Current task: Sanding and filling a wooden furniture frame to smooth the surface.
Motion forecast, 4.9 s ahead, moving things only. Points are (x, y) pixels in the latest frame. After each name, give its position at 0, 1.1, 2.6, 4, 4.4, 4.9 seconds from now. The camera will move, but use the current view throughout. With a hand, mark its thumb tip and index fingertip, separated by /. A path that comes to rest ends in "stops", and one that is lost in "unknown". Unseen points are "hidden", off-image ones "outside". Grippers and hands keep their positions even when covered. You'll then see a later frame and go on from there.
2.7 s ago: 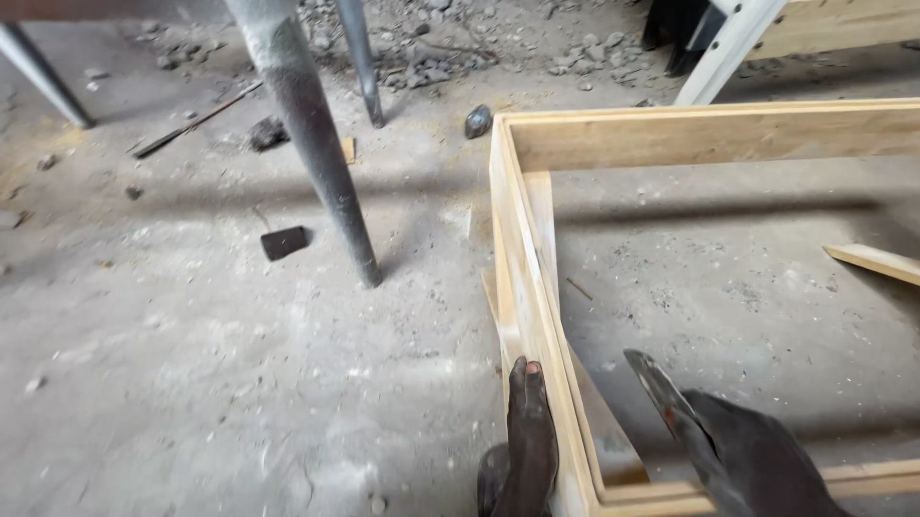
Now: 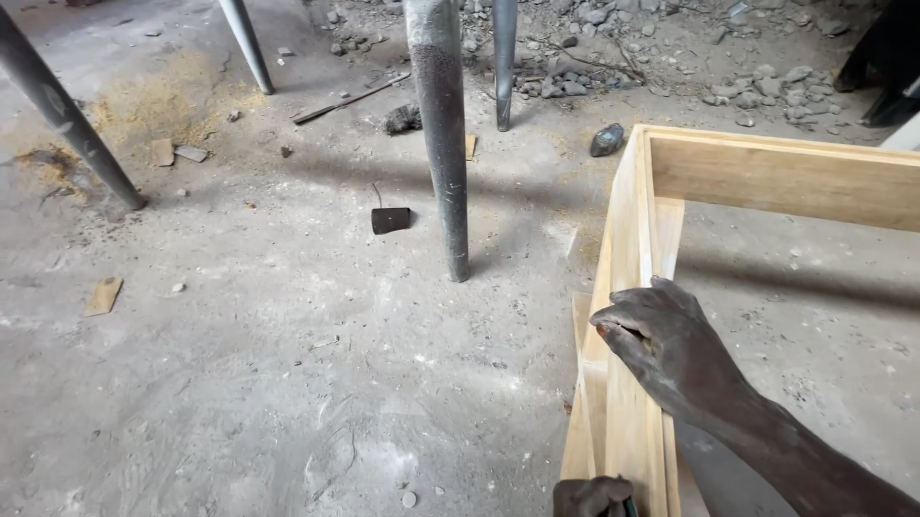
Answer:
folded dark sandpaper piece: (628, 503) (613, 516) outside (581, 515) (578, 507) outside
left hand: (620, 481)/(622, 492) (592, 439)/(599, 499) (567, 473)/outside (568, 440)/(587, 493) (565, 439)/(586, 477) (583, 468)/(593, 516)
right hand: (606, 336)/(599, 324) (605, 326)/(602, 317) (617, 294)/(657, 282) (618, 292)/(650, 287) (622, 296)/(651, 293) (632, 292)/(666, 279)

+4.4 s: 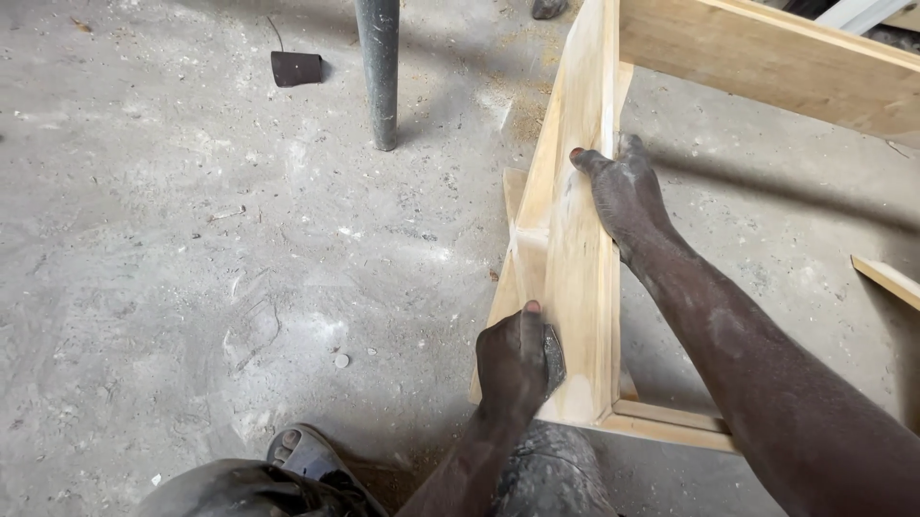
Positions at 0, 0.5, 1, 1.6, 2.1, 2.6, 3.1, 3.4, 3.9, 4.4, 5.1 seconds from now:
folded dark sandpaper piece: (553, 359) (574, 385) (617, 380) (610, 387) (573, 367) (553, 354) (591, 360) (553, 363) (596, 361) (625, 369) (578, 376)
left hand: (537, 302)/(556, 333) (555, 325)/(567, 363) (597, 285)/(602, 353) (592, 290)/(593, 350) (559, 293)/(565, 342) (540, 294)/(548, 337) (574, 282)/(579, 334) (536, 308)/(550, 350) (571, 281)/(581, 331) (586, 278)/(600, 335) (553, 293)/(562, 350)
right hand: (579, 153)/(602, 149) (591, 146)/(616, 132) (604, 141)/(633, 131) (595, 140)/(621, 133) (585, 147)/(617, 136) (586, 136)/(601, 126) (593, 142)/(604, 128) (592, 161)/(593, 150) (589, 151)/(610, 139) (586, 154)/(596, 145) (583, 155)/(600, 146)

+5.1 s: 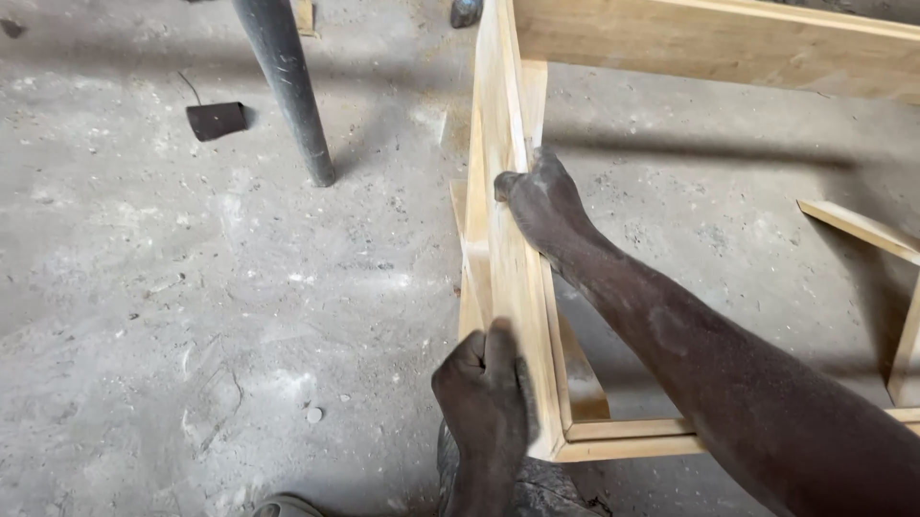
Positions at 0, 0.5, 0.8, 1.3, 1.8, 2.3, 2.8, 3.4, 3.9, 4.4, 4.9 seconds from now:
folded dark sandpaper piece: (528, 402) (539, 395) (509, 388) (549, 388) (554, 395) (504, 383) (510, 372) (525, 377) (497, 378) (492, 379) (545, 401)
left hand: (491, 322)/(509, 377) (502, 311)/(506, 374) (488, 323)/(499, 369) (503, 302)/(513, 357) (504, 309)/(518, 363) (484, 315)/(504, 346) (488, 314)/(497, 335) (496, 313)/(509, 356) (478, 322)/(490, 354) (470, 320)/(486, 354) (501, 313)/(516, 360)

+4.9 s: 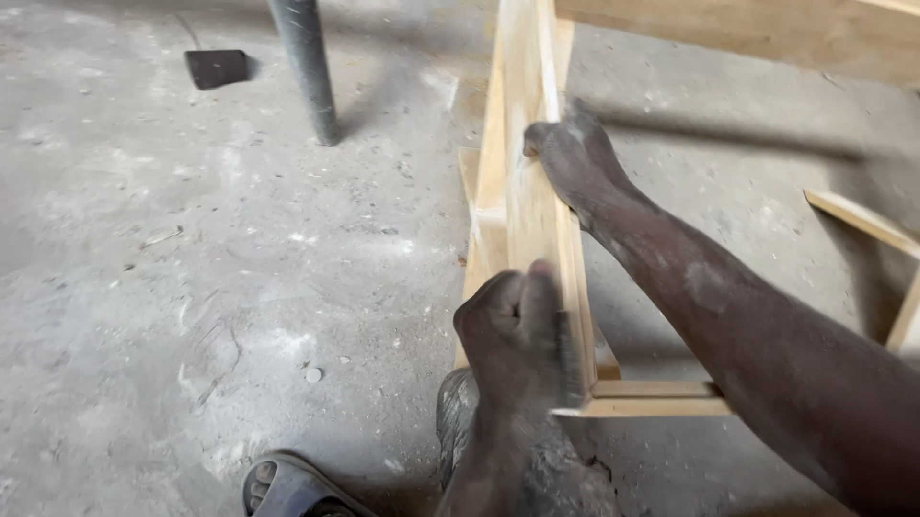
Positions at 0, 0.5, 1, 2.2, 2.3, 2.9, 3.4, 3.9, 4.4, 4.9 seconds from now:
folded dark sandpaper piece: (571, 359) (559, 337) (533, 329) (560, 332) (530, 344) (565, 340) (600, 349) (628, 356) (626, 361) (592, 330)
left hand: (527, 267)/(540, 317) (523, 268)/(534, 312) (505, 270)/(519, 312) (524, 265)/(538, 314) (507, 280)/(520, 323) (539, 259)/(551, 307) (548, 256)/(562, 312) (562, 249)/(577, 304) (571, 247)/(578, 313) (553, 253)/(564, 306)
right hand: (532, 136)/(546, 121) (537, 125)/(549, 117) (538, 122)/(551, 115) (535, 119)/(542, 127) (541, 124)/(543, 137) (543, 134)/(565, 106) (536, 126)/(547, 119) (540, 131)/(559, 119) (547, 131)/(559, 115) (551, 126)/(561, 113)

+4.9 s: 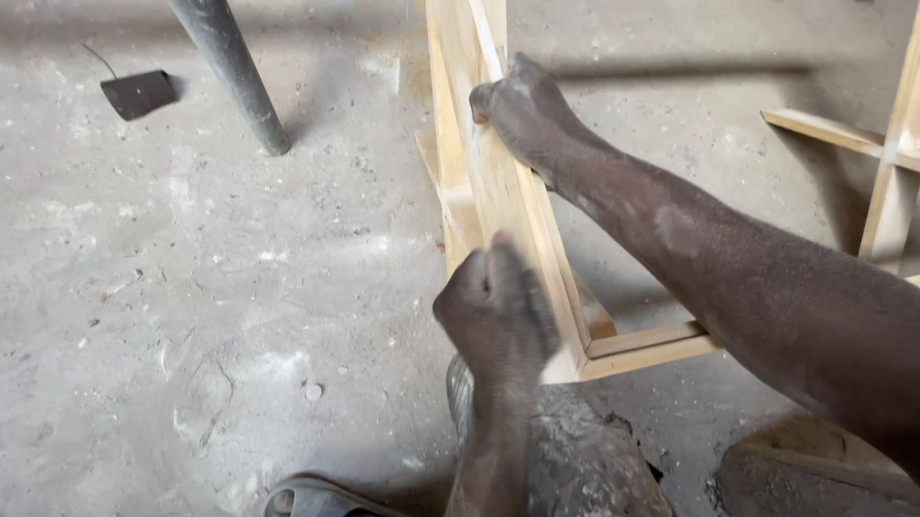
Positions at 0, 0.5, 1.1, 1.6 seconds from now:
folded dark sandpaper piece: (545, 316) (524, 331) (524, 324) (549, 318)

